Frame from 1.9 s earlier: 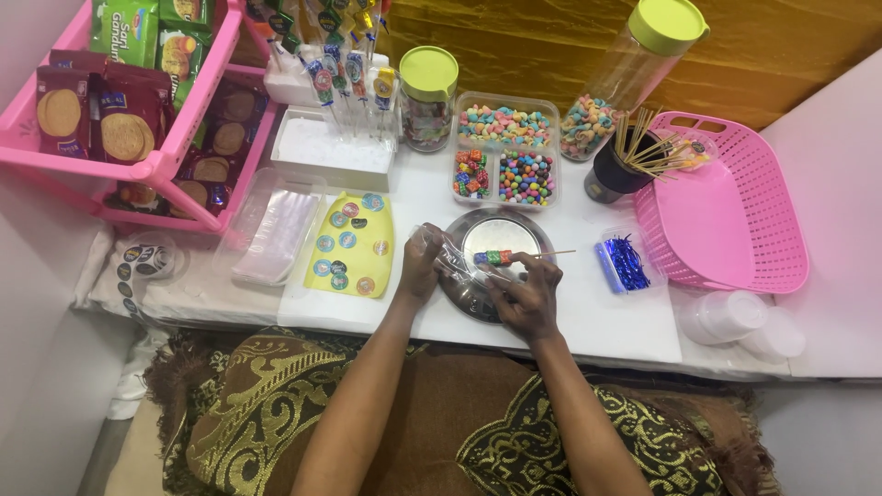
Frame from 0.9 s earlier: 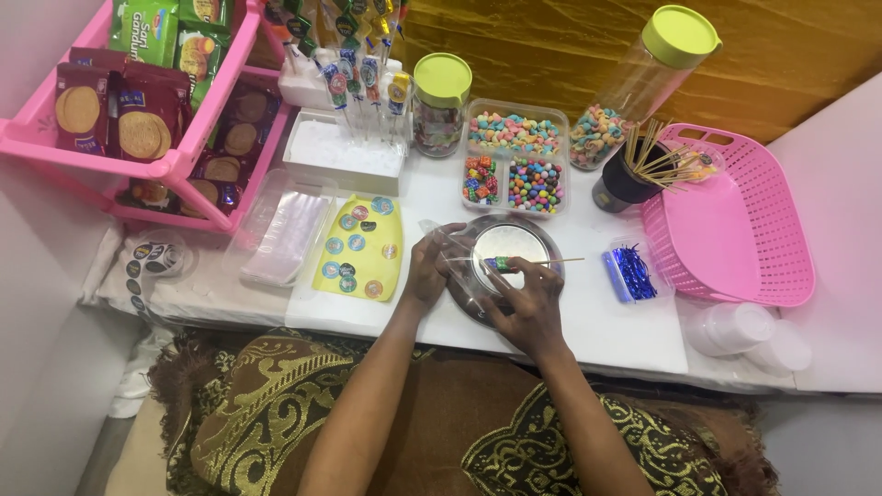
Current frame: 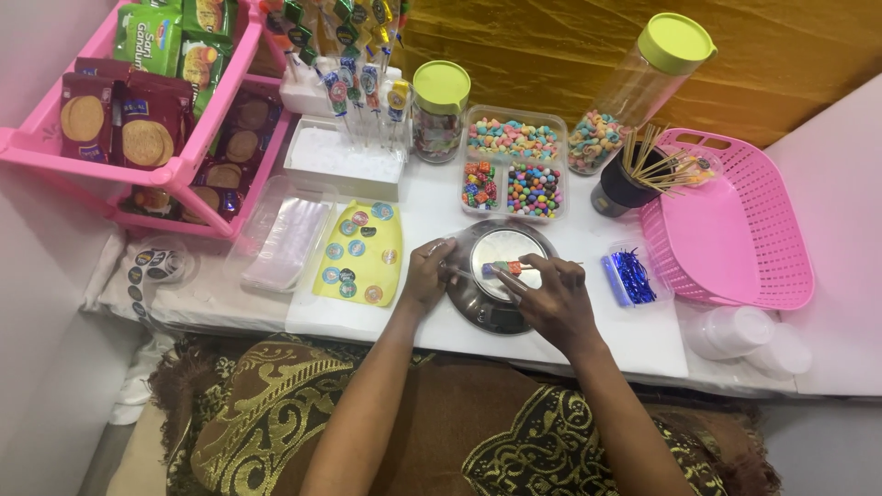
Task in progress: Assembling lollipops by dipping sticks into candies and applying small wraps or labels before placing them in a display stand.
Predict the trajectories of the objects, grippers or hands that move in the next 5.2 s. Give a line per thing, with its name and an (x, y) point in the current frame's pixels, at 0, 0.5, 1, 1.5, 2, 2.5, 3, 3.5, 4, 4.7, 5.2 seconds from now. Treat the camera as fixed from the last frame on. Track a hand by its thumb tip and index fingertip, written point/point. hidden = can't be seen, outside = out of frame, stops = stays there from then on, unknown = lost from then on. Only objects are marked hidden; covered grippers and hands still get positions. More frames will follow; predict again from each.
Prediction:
small clear plastic bag: (464, 254) (467, 238) (467, 231) (451, 256) (444, 244) (448, 234) (441, 240) (442, 238) (450, 234) (472, 233) (502, 239)
left hand: (450, 237)/(457, 253) (465, 242)/(463, 256) (447, 243)/(462, 240) (427, 236)/(453, 232) (422, 227)/(455, 217) (431, 206)/(445, 206) (417, 212)/(432, 211) (413, 216)/(429, 211) (434, 214)/(444, 204) (483, 232)/(503, 218) (504, 244)/(524, 230)
right hand: (510, 288)/(500, 274) (528, 294)/(497, 280) (499, 284)/(513, 244) (464, 297)/(474, 255) (445, 283)/(461, 251) (469, 270)/(477, 251) (516, 283)/(516, 253) (513, 274)/(518, 260) (500, 268)/(507, 255) (513, 272)/(522, 265) (517, 261)/(539, 255)

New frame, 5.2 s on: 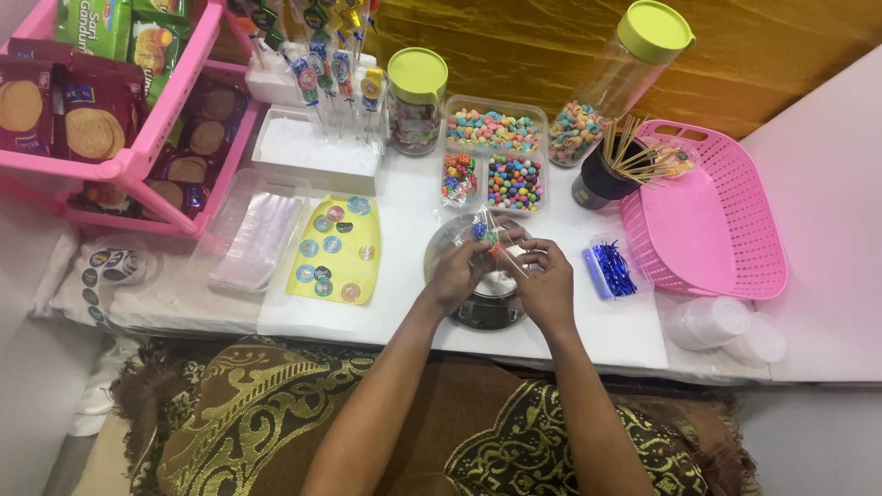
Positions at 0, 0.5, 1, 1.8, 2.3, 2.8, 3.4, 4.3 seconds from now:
wooden skewer with blue, green and red candies: (496, 247) (493, 248) (493, 241) (477, 234) (467, 225) (471, 226) (481, 229) (499, 235)
small clear plastic bag: (485, 231) (482, 233) (487, 239) (480, 240) (467, 231) (470, 232) (474, 231) (485, 229)
left hand: (488, 237)/(508, 223) (474, 223)/(484, 201) (498, 231)/(507, 216) (486, 228)/(488, 208) (471, 217)/(475, 203) (476, 217)/(480, 203) (481, 223)/(487, 210) (505, 231)/(511, 240)
right hand: (500, 254)/(523, 247) (496, 258)/(504, 255) (496, 253)/(505, 255) (550, 261)/(534, 246) (508, 286)/(523, 287) (540, 271)/(542, 272) (477, 268)/(481, 256) (499, 251)/(508, 238)

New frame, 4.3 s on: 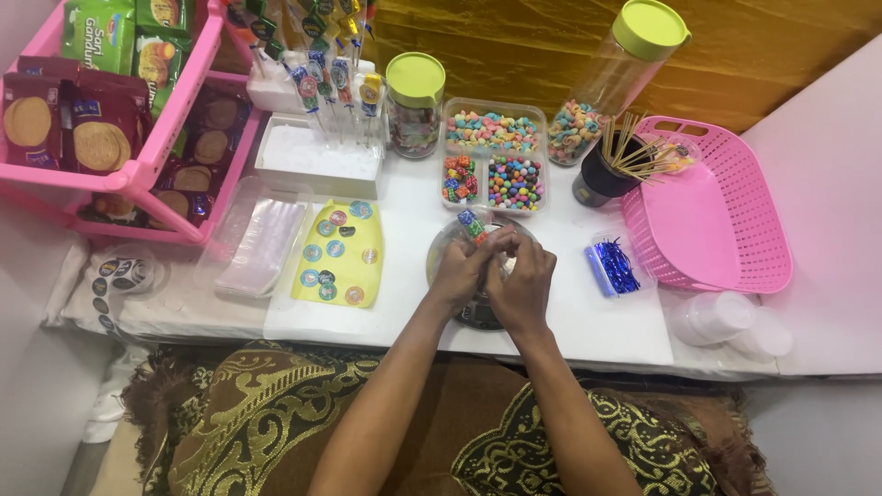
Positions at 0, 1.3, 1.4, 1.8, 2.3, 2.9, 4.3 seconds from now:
wooden skewer with blue, green and red candies: (482, 240) (477, 224) stops
right hand: (494, 256)/(501, 243) (534, 270)/(522, 265) (536, 267)/(529, 257) (531, 257)/(527, 253) (496, 255)/(497, 238) (489, 256)/(507, 239) (486, 262)/(502, 242)

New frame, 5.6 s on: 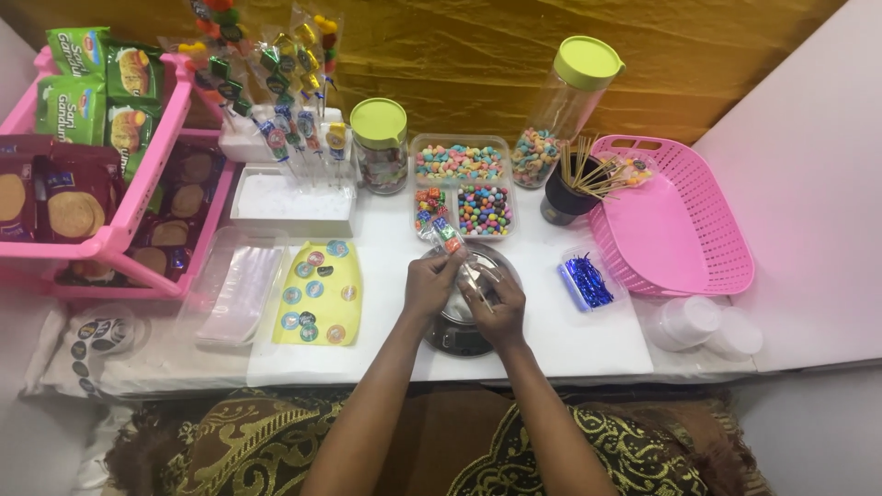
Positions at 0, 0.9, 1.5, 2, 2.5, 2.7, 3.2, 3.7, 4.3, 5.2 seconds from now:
wooden skewer with blue, green and red candies: (455, 248) (446, 246) (448, 247) (441, 247) (435, 247) (446, 253) (449, 256) (447, 255) (447, 255) (453, 259)
small clear plastic bag: (456, 249) (448, 248) (448, 248) (442, 250) (437, 249) (447, 254) (449, 257) stops
blue metallic twist tie: hidden hidden hidden hidden hidden hidden hidden hidden (596, 274) (513, 262)
left hand: (464, 254)/(467, 270) (460, 250)/(462, 270) (462, 250)/(463, 275) (452, 250)/(454, 275) (444, 246)/(449, 257) (460, 256)/(459, 267) (462, 261)/(460, 276) stops
right hand: (461, 284)/(473, 271) (463, 279)/(472, 264) (467, 280)/(470, 270) (451, 286)/(468, 259) (497, 283)/(484, 282) (519, 259)/(521, 252) (586, 286)/(585, 282) (592, 284)/(590, 281) (603, 283)/(597, 280) (508, 262)/(496, 252)

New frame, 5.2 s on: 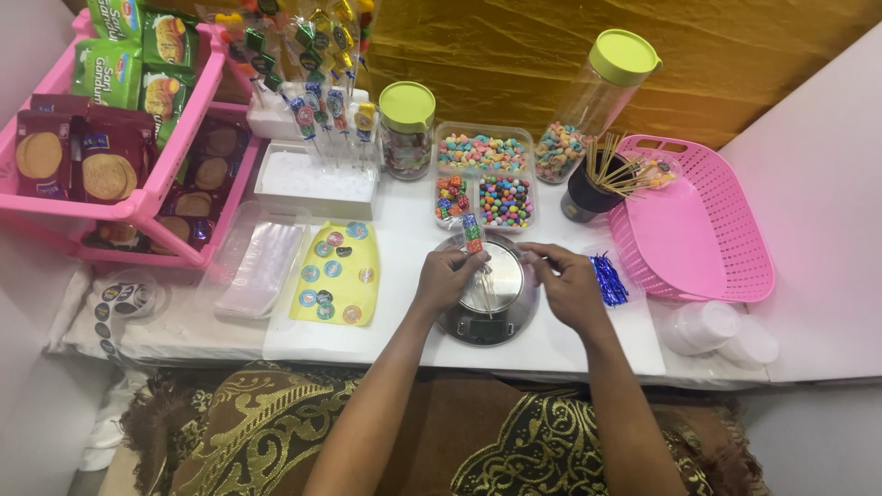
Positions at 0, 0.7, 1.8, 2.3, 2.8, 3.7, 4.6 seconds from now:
blue metallic twist tie: (536, 256) (483, 257) (482, 262) (480, 261) (481, 262) (482, 255) (479, 253)
left hand: (488, 255)/(482, 272) (484, 264)/(478, 275) (484, 264)/(483, 277) (479, 265)/(477, 279) (484, 265)/(480, 280) (488, 261)/(480, 255) (480, 256)/(477, 252)
right hand: (531, 256)/(520, 245) (489, 259)/(489, 254) (495, 267)/(491, 262) (488, 265)/(486, 259) (497, 264)/(491, 262) (491, 258)/(482, 260) (485, 259)/(485, 256)

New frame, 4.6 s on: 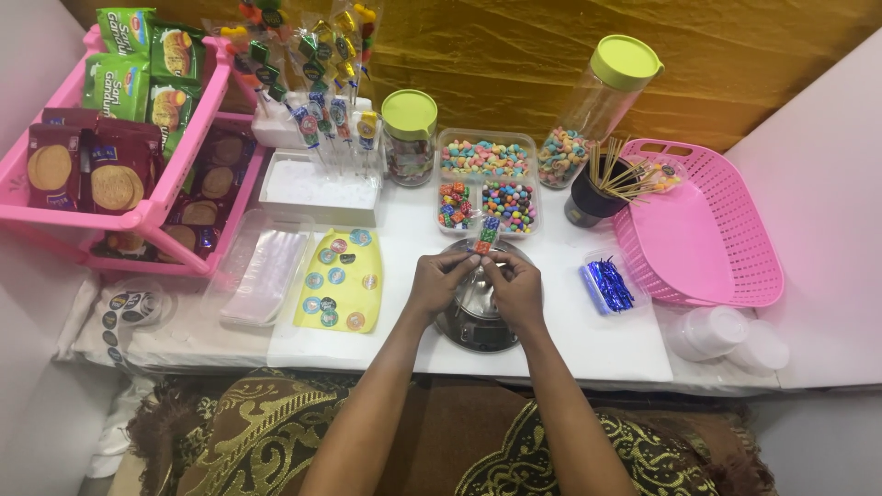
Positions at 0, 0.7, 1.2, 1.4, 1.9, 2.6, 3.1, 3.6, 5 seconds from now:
left hand: (481, 260)/(478, 255) (477, 257)/(471, 252) (474, 255)/(470, 247) (476, 255)/(474, 247) (474, 255)/(472, 248) (471, 253)/(462, 246) (468, 255)/(464, 248) (464, 255)/(456, 239) (465, 256)/(463, 254)

